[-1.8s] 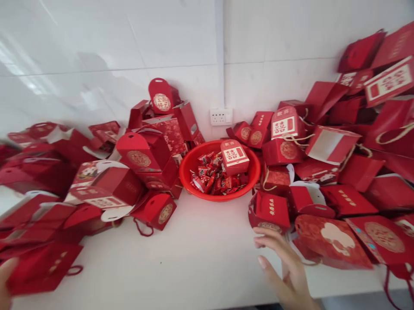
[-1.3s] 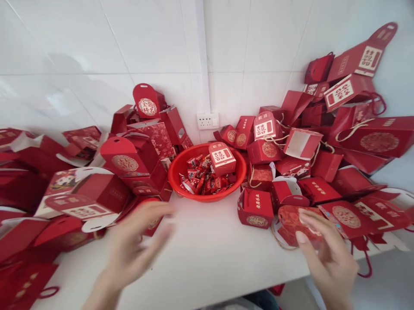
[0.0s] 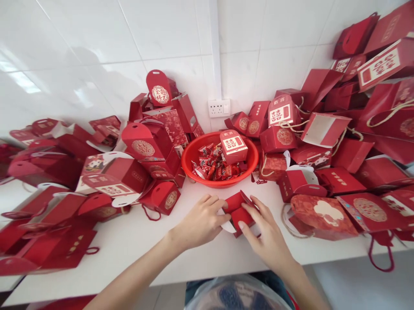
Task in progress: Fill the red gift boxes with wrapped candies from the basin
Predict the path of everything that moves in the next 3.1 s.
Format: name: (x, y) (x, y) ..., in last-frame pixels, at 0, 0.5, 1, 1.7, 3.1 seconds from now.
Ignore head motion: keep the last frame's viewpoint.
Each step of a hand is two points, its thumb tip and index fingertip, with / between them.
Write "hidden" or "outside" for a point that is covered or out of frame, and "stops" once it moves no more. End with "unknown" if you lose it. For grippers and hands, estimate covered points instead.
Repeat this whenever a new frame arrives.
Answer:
red gift box with white lining and cord handle: (239, 214) (241, 219) (242, 222) (225, 226) (221, 211)
left hand: (226, 223)/(229, 220) (230, 218)/(242, 207) (241, 221)/(238, 204) (215, 205)/(214, 197) (210, 164)/(213, 164)
right hand: (242, 221)/(241, 205) (247, 210)/(245, 208) (252, 224)/(250, 216) (237, 239)/(236, 202) (220, 151)/(235, 133)

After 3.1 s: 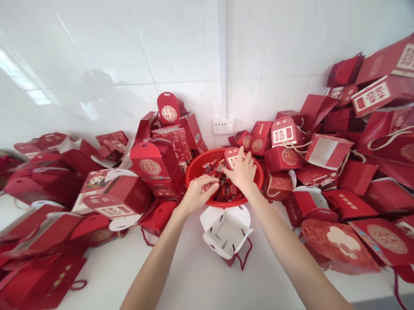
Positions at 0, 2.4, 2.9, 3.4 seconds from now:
red gift box with cream double-happiness label: (235, 159) (317, 119) stops
left hand: (217, 184)/(220, 183) (221, 190)/(224, 189) (221, 193)/(225, 194) (224, 187)/(231, 181)

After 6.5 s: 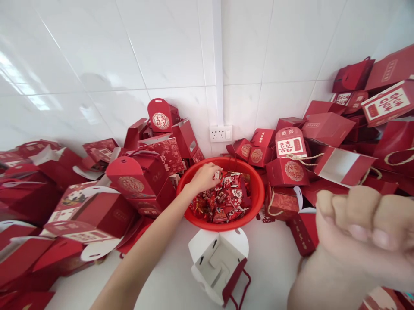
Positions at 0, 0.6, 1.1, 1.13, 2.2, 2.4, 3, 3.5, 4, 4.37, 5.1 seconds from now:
red and white candy packet: hidden (232, 187) (228, 183) (229, 183) (248, 173) (250, 174) (252, 176) (249, 178) (250, 179) (250, 179) (247, 176)
left hand: (218, 182)/(221, 173) (231, 196)/(233, 188) (236, 172)/(218, 178) (237, 171)/(219, 178) (225, 205)/(229, 194) (225, 211)/(228, 195) (226, 206)/(231, 200) (228, 180)/(228, 178) (214, 181)/(218, 174) (222, 193)/(228, 188) (236, 176)/(234, 172)

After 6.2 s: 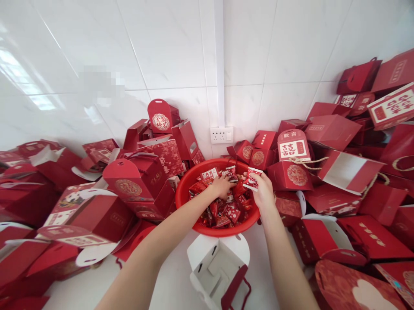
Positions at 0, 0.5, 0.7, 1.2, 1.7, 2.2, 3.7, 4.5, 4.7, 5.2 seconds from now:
red and white candy packet: (253, 179) (253, 179) (253, 179) (253, 179) (248, 181) (241, 185) (250, 182) (254, 181) stops
long red candy packet with striped ends: hidden hidden hidden hidden (230, 175) (230, 172) (244, 172) (252, 169) stops
left hand: (225, 200)/(236, 185) (225, 203)/(234, 188) (223, 195)/(229, 186) (229, 197)/(231, 182) (234, 172)/(231, 175) (235, 160)/(231, 167) (236, 176)/(234, 180) (240, 202)/(237, 195) (243, 207)/(237, 199) (237, 190)/(233, 187)
right hand: (248, 173)/(250, 171) (249, 173)/(251, 170) (249, 173)/(251, 170) (248, 173)/(250, 171) (244, 174)/(245, 171) (237, 180)/(236, 178) (246, 174)/(246, 171) (253, 172)/(254, 169) stops

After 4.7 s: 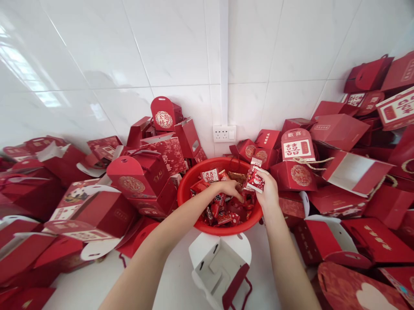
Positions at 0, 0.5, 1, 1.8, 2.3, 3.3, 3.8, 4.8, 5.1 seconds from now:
left hand: (244, 206)/(239, 198) (239, 189)/(235, 186) (233, 174)/(232, 179) (230, 181)/(235, 179) (230, 193)/(235, 194) (239, 206)/(244, 199) (243, 191)/(240, 196) (247, 204)/(246, 197) unknown

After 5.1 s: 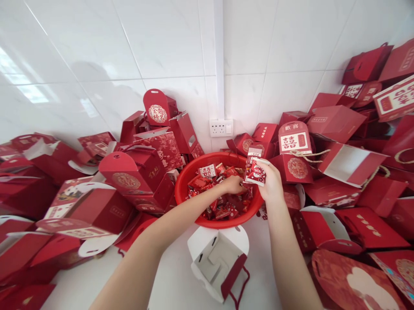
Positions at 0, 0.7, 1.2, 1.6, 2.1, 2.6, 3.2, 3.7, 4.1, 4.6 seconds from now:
red gift box with white lining and cord handle: (219, 262) (219, 262) (217, 276) outside outside outside outside outside (211, 295) (211, 294)
red and white candy packet: (256, 171) (264, 173) (223, 214) (219, 251) hidden hidden hidden hidden hidden hidden
long red candy packet with striped ends: (253, 158) (257, 159) (209, 208) (204, 252) (188, 240) (213, 259) (213, 262) (222, 257) (215, 267) (218, 272)
small red wrapped candy: hidden (232, 232) (219, 271) hidden hidden hidden hidden hidden hidden hidden
right hand: (256, 162)/(257, 161) (262, 162)/(259, 157) (217, 207)/(214, 201) (211, 244)/(208, 244) (213, 247)/(211, 240) (217, 241)/(214, 233) (216, 261)/(214, 229) (223, 250)/(220, 236) (222, 262)/(217, 279) (227, 263)/(226, 276)

